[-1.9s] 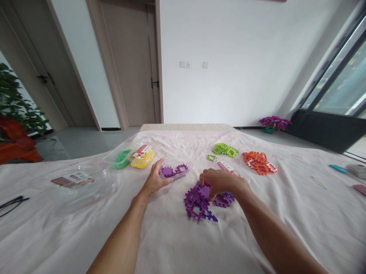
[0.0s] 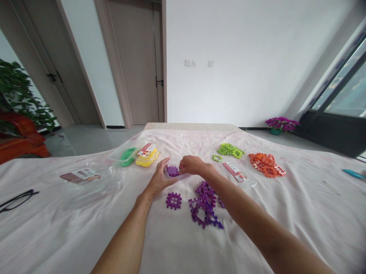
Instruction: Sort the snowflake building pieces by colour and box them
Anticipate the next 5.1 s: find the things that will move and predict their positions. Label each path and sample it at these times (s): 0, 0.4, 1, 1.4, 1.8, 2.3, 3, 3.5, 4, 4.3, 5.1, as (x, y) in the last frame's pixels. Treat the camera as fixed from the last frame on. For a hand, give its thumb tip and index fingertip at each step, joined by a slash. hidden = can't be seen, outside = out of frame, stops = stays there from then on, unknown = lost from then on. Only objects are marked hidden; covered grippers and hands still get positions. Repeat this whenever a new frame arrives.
purple four-pane window piece: (174, 201) (174, 201) (174, 201) (174, 201) (173, 200) (186, 170) (194, 165) (188, 169) stops
purple open-frame snowflake piece: hidden hidden hidden hidden hidden hidden (200, 214) (200, 214) (200, 211) (195, 204) (207, 163)
right hand: (182, 172)/(180, 170) (183, 174)/(180, 172) (184, 171)/(187, 175) (182, 164)/(187, 170) (177, 211)/(176, 195) (191, 179)/(183, 167) (197, 172)/(192, 161) (201, 170)/(197, 164) (203, 210)/(196, 198) (201, 205)/(198, 197) (212, 163)/(211, 164)

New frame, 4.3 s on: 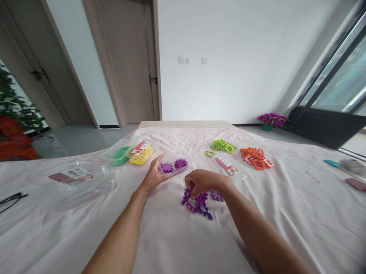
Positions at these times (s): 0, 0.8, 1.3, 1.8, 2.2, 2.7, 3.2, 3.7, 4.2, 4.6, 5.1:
purple open-frame snowflake piece: (188, 197) (200, 158) (174, 155) (172, 164) (173, 163) (172, 163) (170, 161) (170, 159) (175, 158) (172, 161) (174, 162)
right hand: (194, 198)/(191, 190) (204, 158)/(204, 159) (179, 154)/(178, 155) (176, 159)/(175, 161) (176, 158)/(175, 159) (172, 160)/(173, 159) (175, 158)/(174, 158) (174, 156)/(174, 160) (179, 154)/(175, 154) (177, 157)/(172, 159) (177, 156)/(173, 158)

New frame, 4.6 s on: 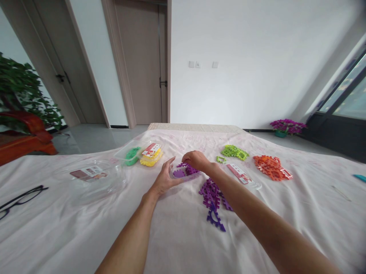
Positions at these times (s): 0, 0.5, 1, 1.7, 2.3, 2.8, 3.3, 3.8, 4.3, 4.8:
small purple snowflake piece: hidden hidden hidden hidden (214, 183) (204, 175) (193, 167) (179, 170) stops
right hand: (187, 161)/(182, 163) (187, 160)/(183, 162) (187, 168)/(181, 164) (185, 161)/(184, 162) (210, 171)/(206, 169) unknown

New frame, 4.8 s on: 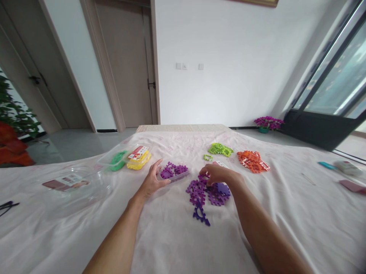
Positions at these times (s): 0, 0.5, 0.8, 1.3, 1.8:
small purple square frame piece: (203, 179) (200, 173) (199, 173) (192, 160) (185, 165)
right hand: (209, 185)/(199, 175) (202, 169)/(199, 166) (200, 178)/(197, 170) (192, 165)/(188, 155) (187, 170)/(181, 163)

